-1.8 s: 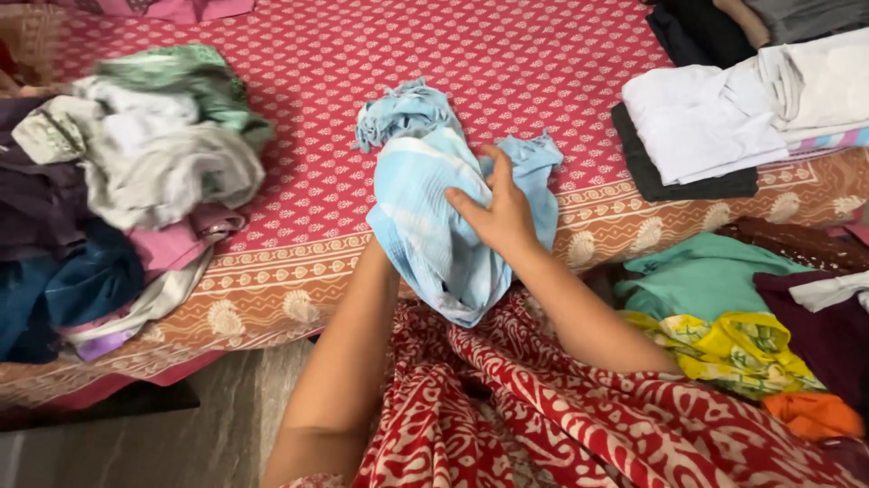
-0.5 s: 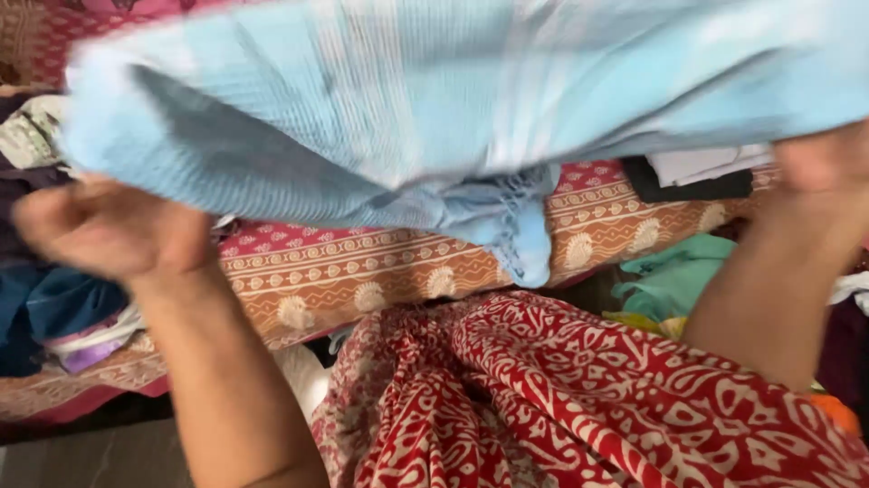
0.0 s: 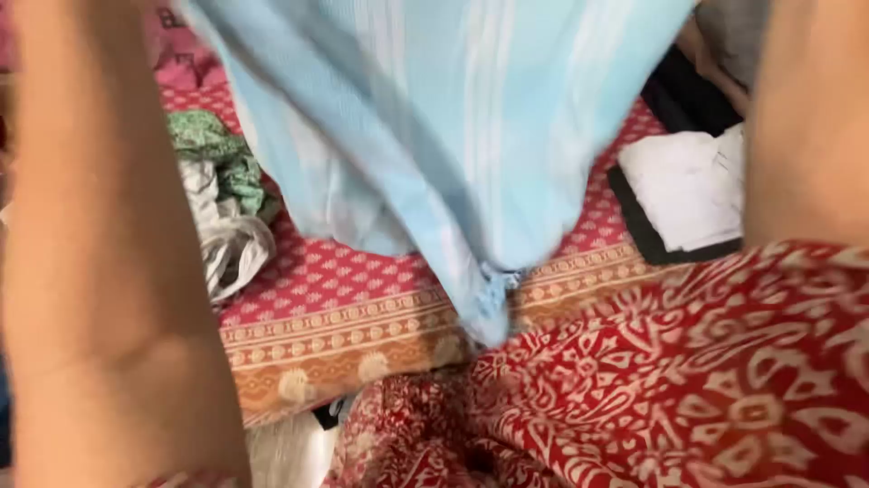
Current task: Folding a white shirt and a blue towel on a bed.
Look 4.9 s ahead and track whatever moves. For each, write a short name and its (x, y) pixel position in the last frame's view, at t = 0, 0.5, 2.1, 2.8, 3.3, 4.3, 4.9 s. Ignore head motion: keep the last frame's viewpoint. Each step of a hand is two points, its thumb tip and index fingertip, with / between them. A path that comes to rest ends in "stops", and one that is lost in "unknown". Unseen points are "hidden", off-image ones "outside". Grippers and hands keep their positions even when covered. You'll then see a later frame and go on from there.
light blue checked towel with fringe: (418, 100) (425, 62) (418, 59) (441, 202) (450, 243) (459, 238) (459, 240)

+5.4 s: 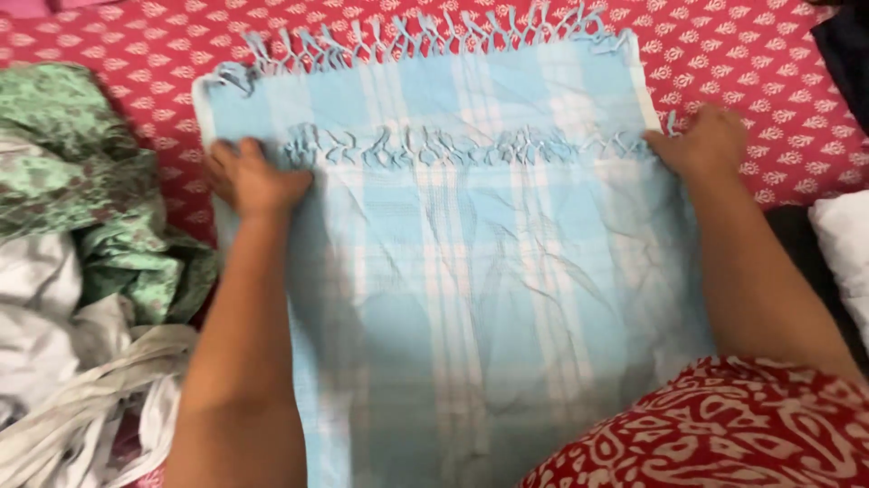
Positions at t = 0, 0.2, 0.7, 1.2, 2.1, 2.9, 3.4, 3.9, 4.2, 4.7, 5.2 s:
light blue checked towel with fringe: (475, 291) (478, 280) (487, 360) (462, 266) (449, 275) (452, 270) (457, 259) (429, 288) (427, 287) (461, 307) (478, 350)
left hand: (306, 175)/(257, 147) (293, 162)/(273, 157) (139, 148)/(87, 146) outside (311, 112)/(265, 67) (300, 136)/(248, 106) (294, 131)/(241, 102) (321, 374)/(283, 349) (278, 401)/(245, 387) (265, 464)/(203, 487) outside/(283, 472)
right hand: (644, 142)/(693, 121) (689, 148)/(710, 153) outside outside (496, 121)/(504, 66) (543, 107)/(558, 60) (627, 75)/(646, 42) (680, 300)/(708, 279) (695, 329)/(713, 304) (826, 387)/(803, 380) (723, 403)/(743, 390)

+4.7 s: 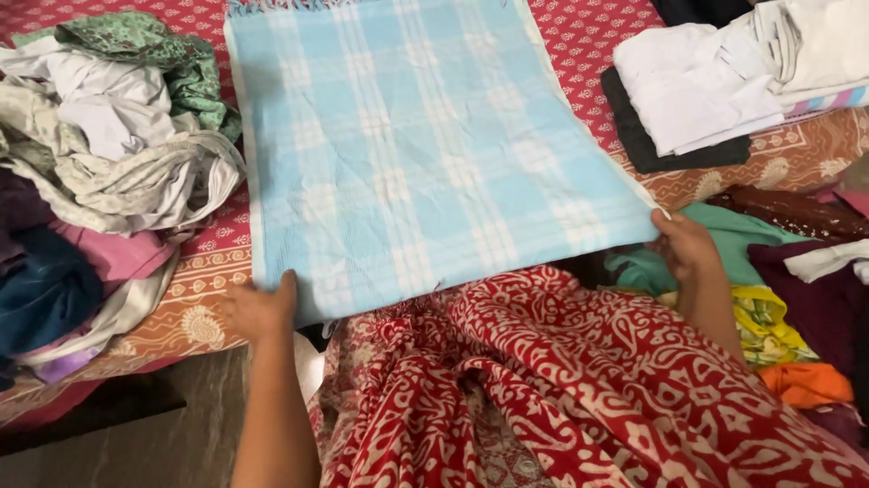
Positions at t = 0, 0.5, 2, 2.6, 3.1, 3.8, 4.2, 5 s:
light blue checked towel with fringe: (421, 156) (425, 151) (419, 158) (418, 87) (429, 86) (439, 95) (424, 66) (424, 73)
left hand: (292, 278)/(249, 290) (326, 253)/(310, 242) (262, 298)/(273, 301) (191, 38)/(208, 39) (291, 6)/(280, 7) (337, 52)/(303, 36) (400, 100)/(371, 79) (299, 146)/(285, 156)
right hand: (651, 210)/(646, 218) (575, 200)/(581, 184) (622, 235)/(615, 237) outside (558, 11)/(557, 5) (555, 45)/(583, 29) (438, 107)/(451, 78) (580, 95)/(590, 103)

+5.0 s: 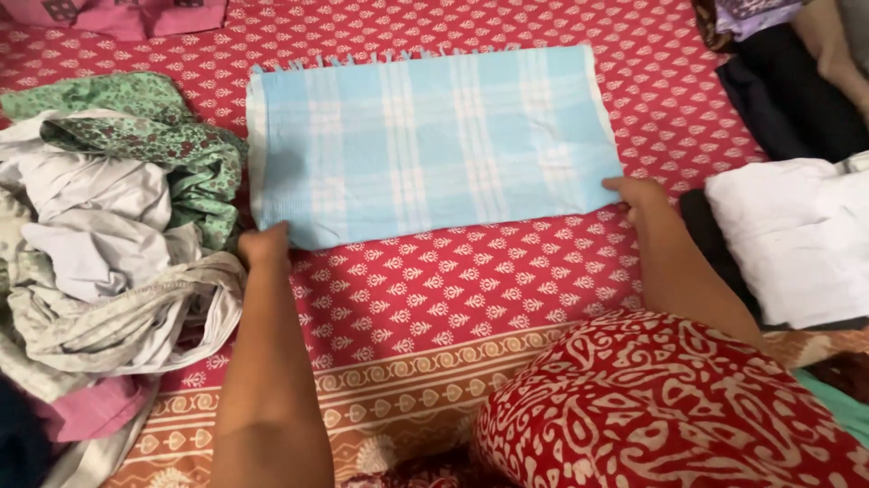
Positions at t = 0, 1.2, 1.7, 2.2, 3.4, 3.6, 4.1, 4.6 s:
light blue checked towel with fringe: (432, 146) (409, 279) (385, 285) (384, 277) (375, 264) (376, 260) (377, 268) (371, 261)
left hand: (285, 222)/(270, 229) (262, 293)/(267, 292) (326, 319)/(307, 277) (309, 317)/(289, 284) (370, 287)/(341, 258) (375, 292)/(345, 263) (370, 299)/(340, 268) (365, 303)/(333, 271)
right hand: (607, 179)/(617, 186) (448, 214)/(467, 182) (387, 304)/(385, 280) (420, 309)/(430, 266) (487, 355)/(486, 340) (470, 399)/(452, 347) (522, 401)/(503, 345) (407, 320)/(431, 265)

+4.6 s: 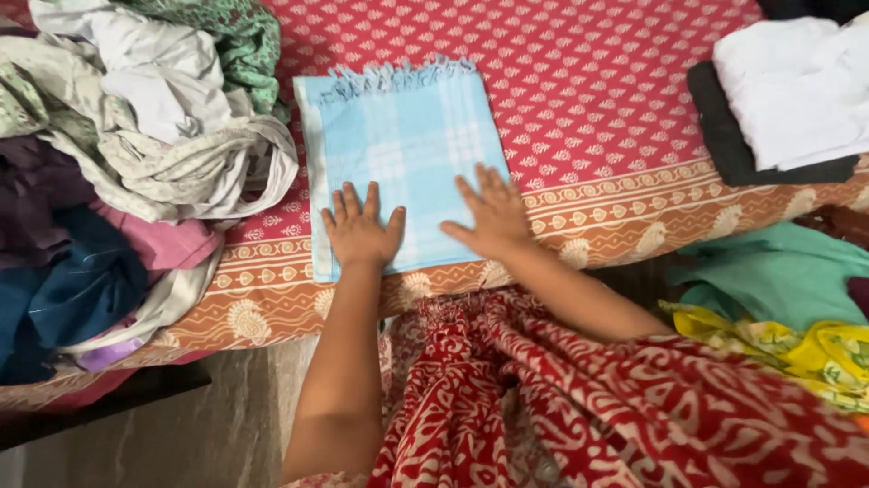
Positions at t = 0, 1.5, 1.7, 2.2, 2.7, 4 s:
light blue checked towel with fringe: (405, 169) (419, 183) (420, 174) (458, 189) (467, 163) (459, 146)
left hand: (400, 210)/(369, 182) (318, 206)/(332, 179) (324, 224)/(340, 187) (373, 259)/(403, 215) (382, 190)/(391, 186) (428, 131)/(397, 110)
right hand: (440, 222)/(461, 175) (517, 172)/(516, 136) (512, 199)/(499, 148) (556, 198)/(528, 178) (563, 156)/(569, 159) (459, 126)/(485, 92)

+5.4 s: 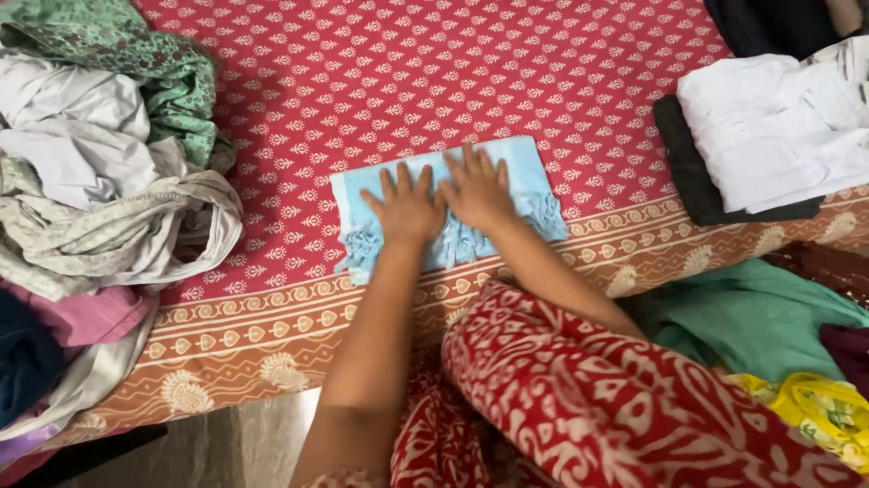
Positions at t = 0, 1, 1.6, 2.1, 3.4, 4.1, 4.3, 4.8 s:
light blue checked towel with fringe: (448, 207) (427, 199) (391, 203) (390, 208) (420, 190) outside (868, 73) (865, 76)
left hand: (437, 190)/(419, 164) (487, 276)/(434, 209) (480, 277)/(448, 234) (419, 219)/(408, 215) (417, 193)/(373, 166) (548, 219)/(527, 182) (552, 217)/(529, 181) (558, 214)/(536, 178)
right hand: (448, 179)/(453, 150) (487, 168)/(489, 148) (356, 225)/(362, 201) (373, 225)/(362, 182) (442, 208)/(433, 200) outside (849, 99)/(854, 99) outside

